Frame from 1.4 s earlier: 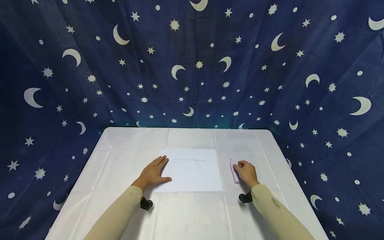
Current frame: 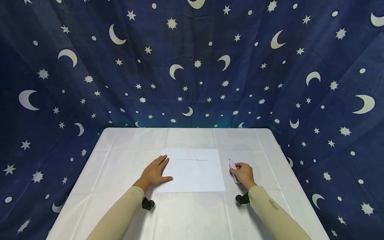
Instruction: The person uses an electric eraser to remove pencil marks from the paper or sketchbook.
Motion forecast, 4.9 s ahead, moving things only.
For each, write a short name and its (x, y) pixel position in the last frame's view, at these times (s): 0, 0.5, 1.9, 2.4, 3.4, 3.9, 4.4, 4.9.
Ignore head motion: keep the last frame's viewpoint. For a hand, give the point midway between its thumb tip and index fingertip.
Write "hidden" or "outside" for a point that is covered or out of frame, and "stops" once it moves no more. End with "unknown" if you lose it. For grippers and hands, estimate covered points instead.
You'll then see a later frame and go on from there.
light purple electric eraser: (233, 169) (230, 166) (223, 160) (219, 160) (216, 163) stops
right hand: (234, 169) (231, 166) (224, 158) (221, 160) (218, 163) stops

